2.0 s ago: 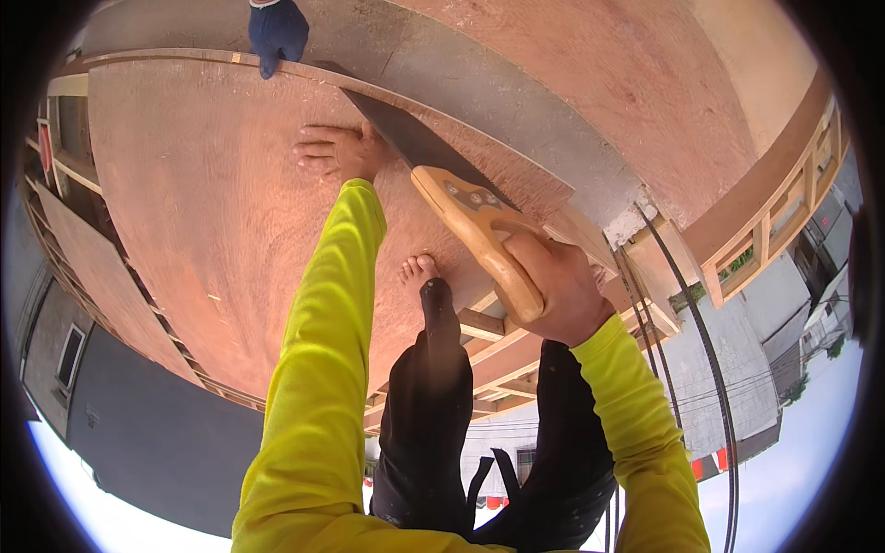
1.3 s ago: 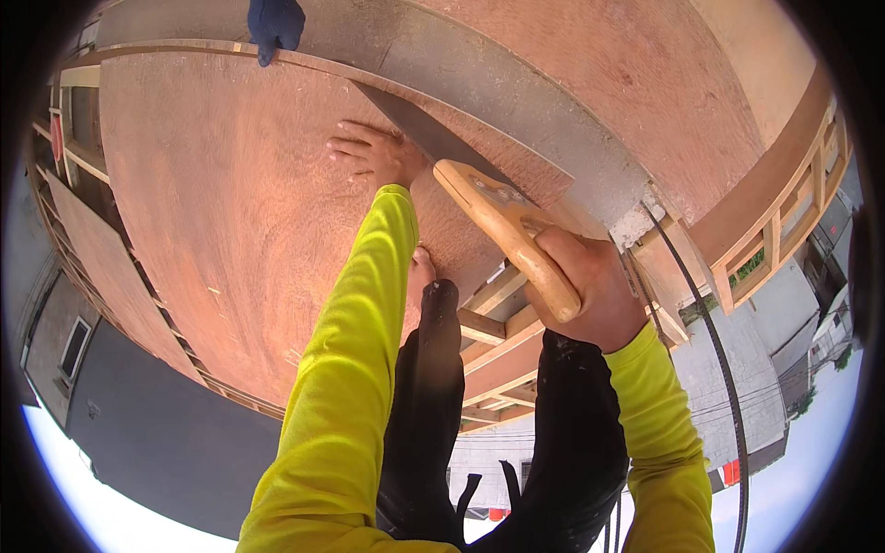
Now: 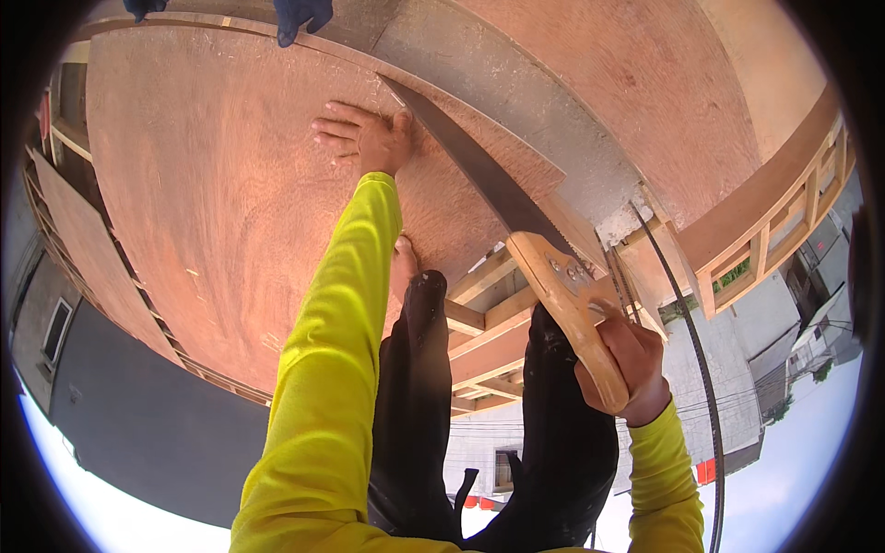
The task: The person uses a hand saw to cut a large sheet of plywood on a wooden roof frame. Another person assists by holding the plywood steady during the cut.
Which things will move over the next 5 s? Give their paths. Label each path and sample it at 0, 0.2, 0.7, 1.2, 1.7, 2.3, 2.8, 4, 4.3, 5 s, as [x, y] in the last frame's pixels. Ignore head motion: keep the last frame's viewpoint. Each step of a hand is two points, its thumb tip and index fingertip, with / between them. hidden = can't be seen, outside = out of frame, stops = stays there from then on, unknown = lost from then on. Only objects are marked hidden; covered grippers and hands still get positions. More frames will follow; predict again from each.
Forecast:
hand saw with wooden handle: [519, 224] [462, 157] [483, 188] [531, 237] [562, 265] [575, 255] [558, 219] [619, 299] [580, 254] [584, 239]
left hand: [402, 111]/[321, 107] [393, 110]/[316, 109] [399, 126]/[321, 121] [387, 113]/[308, 114] [385, 110]/[307, 110] [393, 109]/[314, 107] [393, 107]/[314, 105] [433, 133]/[350, 124] [478, 180]/[403, 157] [480, 170]/[406, 145]
right hand: [573, 339]/[582, 325] [532, 282]/[539, 256] [552, 323]/[559, 298] [585, 350]/[593, 338] [610, 368]/[618, 362] [622, 350]/[627, 344] [610, 325]/[620, 312] [644, 379]/[653, 374] [620, 343]/[630, 336] [629, 328]/[635, 321]

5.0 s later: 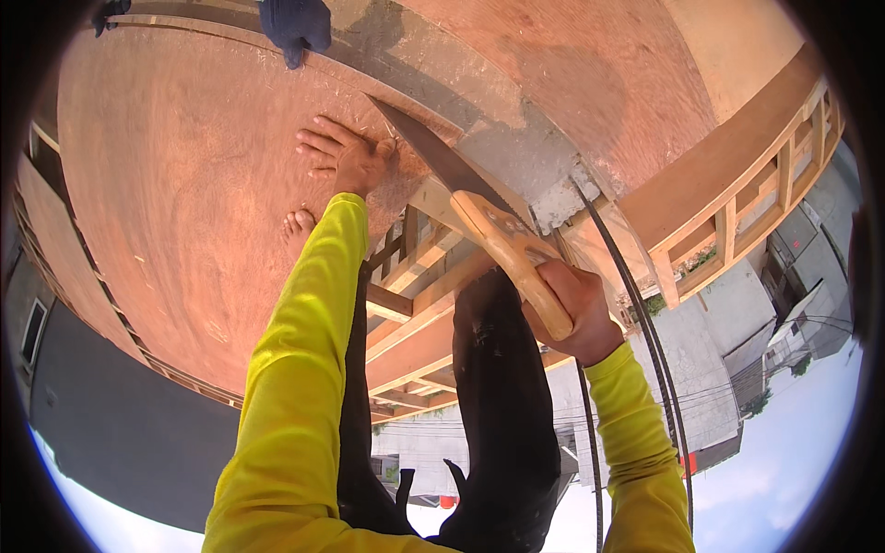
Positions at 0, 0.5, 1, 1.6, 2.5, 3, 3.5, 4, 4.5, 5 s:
hand saw with wooden handle: [473, 196] [455, 172] [483, 208] [545, 264] [601, 323] [582, 414] [643, 470] hidden [32, 331] hidden
left hand: [389, 144]/[313, 122] [393, 143]/[318, 120] [383, 141]/[306, 122] [383, 148]/[309, 126] [350, 207]/[323, 167] [317, 441]/[302, 417] [342, 475]/[337, 451] [246, 462]/[244, 440] [295, 472]/[304, 453] [260, 490]/[272, 470]
right hand: [540, 302]/[544, 293] [517, 275]/[521, 256] [544, 307]/[550, 291] [582, 340]/[586, 331] [616, 398]/[621, 394] [625, 473]/[630, 470] [710, 512]/[727, 492] unknown

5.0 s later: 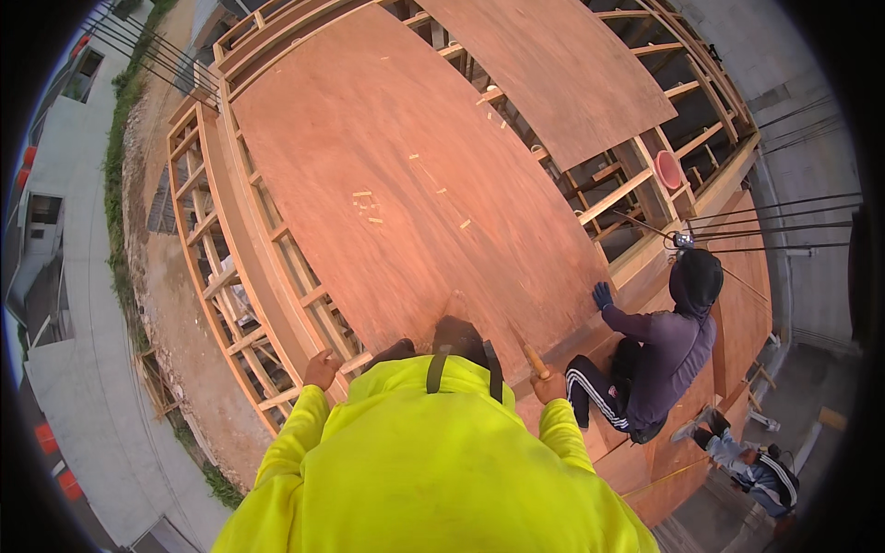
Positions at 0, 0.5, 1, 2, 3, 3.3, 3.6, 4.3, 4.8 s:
hand saw with wooden handle: [530, 351] [533, 337] [532, 305] [451, 273] [307, 242] [302, 246] [289, 249] [212, 207] [213, 229]
left hand: [338, 361]/[331, 349] [355, 366]/[346, 357] [368, 398]/[359, 393] [318, 404]/[317, 402] [223, 401]/[224, 398] [172, 380]/[171, 377] [157, 326]/[157, 323] [208, 216]/[219, 224] [208, 234]/[213, 239]
right hand: [533, 378]/[540, 373] [545, 363]/[550, 358] [553, 326]/[557, 319] [476, 287]/[482, 280] [316, 259]/[323, 251] [302, 268]/[311, 260] [287, 266]/[297, 259] [203, 243]/[205, 235] [295, 278]/[299, 281]

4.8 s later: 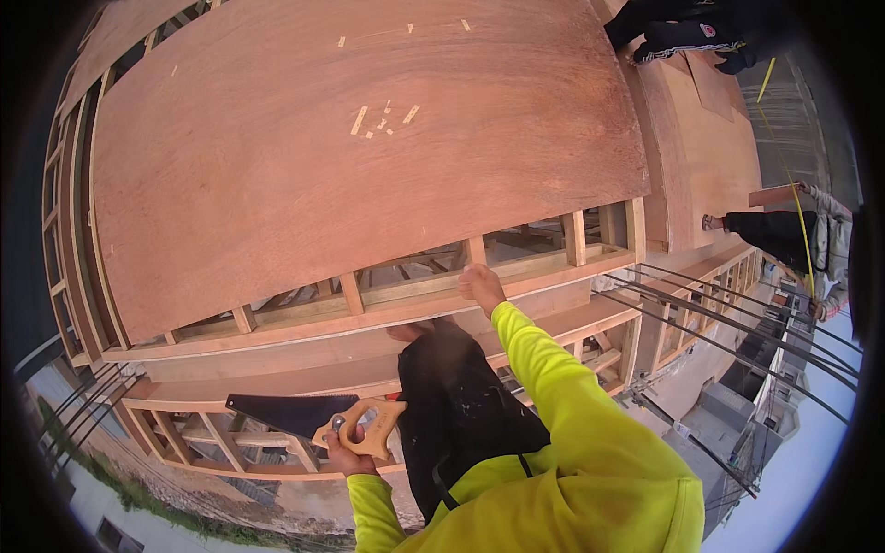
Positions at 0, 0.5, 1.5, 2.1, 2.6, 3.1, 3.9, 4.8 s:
hand saw with wooden handle: [315, 419] [276, 449] [284, 425] [268, 406] [139, 379] [88, 317] [200, 474] [234, 479]
large plywood sheet with tape marks: [339, 118] [338, 129] [314, 148] [299, 148] [315, 114] stops
left hand: [323, 432]/[334, 424] [282, 457]/[290, 446] [299, 439]/[304, 433] [297, 423]/[295, 419] [187, 393]/[191, 381] [130, 333]/[144, 316] [201, 477]/[213, 466] [239, 489]/[250, 476]
right hand: [459, 270]/[458, 269] [432, 248]/[428, 249] [435, 281]/[432, 284] [411, 315]/[413, 308] [261, 473]/[190, 431] [128, 385]/[84, 345] [568, 77]/[535, 13] [490, 259]/[457, 213]

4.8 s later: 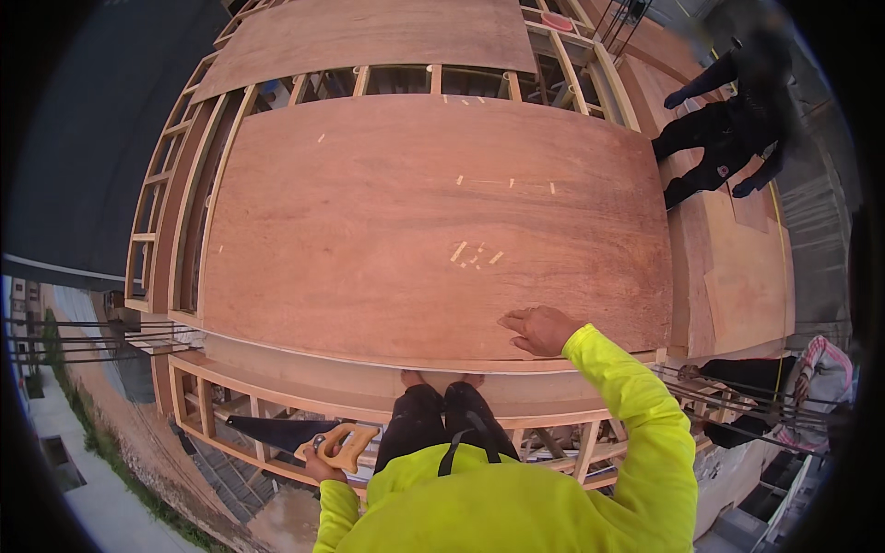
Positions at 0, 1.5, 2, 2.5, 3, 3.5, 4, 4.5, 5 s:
hand saw with wooden handle: [301, 437] [303, 417] [306, 416] [310, 359] [273, 281] [318, 127] [349, 62] [310, 45] [311, 36]
left hand: [303, 444]/[314, 439] [307, 428]/[320, 422] [311, 423]/[319, 421] [316, 367]/[323, 367] [281, 305]/[302, 297] [233, 216]/[238, 218] [248, 261]/[251, 267] [224, 231]/[227, 236] [235, 164]/[237, 173]
right hand: [518, 337]/[510, 315] [543, 377]/[543, 358] [530, 380]/[529, 360] [388, 408]/[371, 371] [332, 332]/[323, 310] [352, 144]/[356, 138] [375, 72]/[381, 69] [330, 44]/[336, 40] [331, 23]/[335, 19]

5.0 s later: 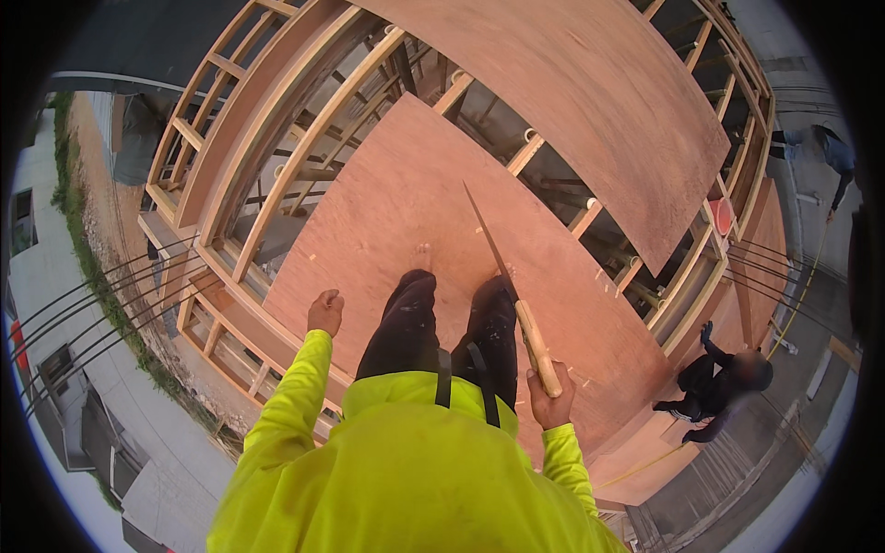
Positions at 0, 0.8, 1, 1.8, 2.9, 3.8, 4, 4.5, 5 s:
hand saw with wooden handle: [512, 290] [525, 193] [501, 173] [449, 140] [441, 134] [426, 119] [440, 129] [425, 117] [423, 117]
left hand: [339, 299]/[336, 292] [400, 287]/[393, 285] [397, 235]/[391, 232] [391, 110]/[387, 111] [385, 110]/[384, 114] [386, 113]/[386, 119] stops
right hand: [531, 371]/[540, 366] [560, 248]/[567, 241] [531, 218]/[538, 212] [471, 168]/[475, 162] [469, 160]/[472, 153] [454, 149]/[454, 140] [465, 151]/[465, 143] [451, 146]/[450, 136] [451, 149]/[452, 140]

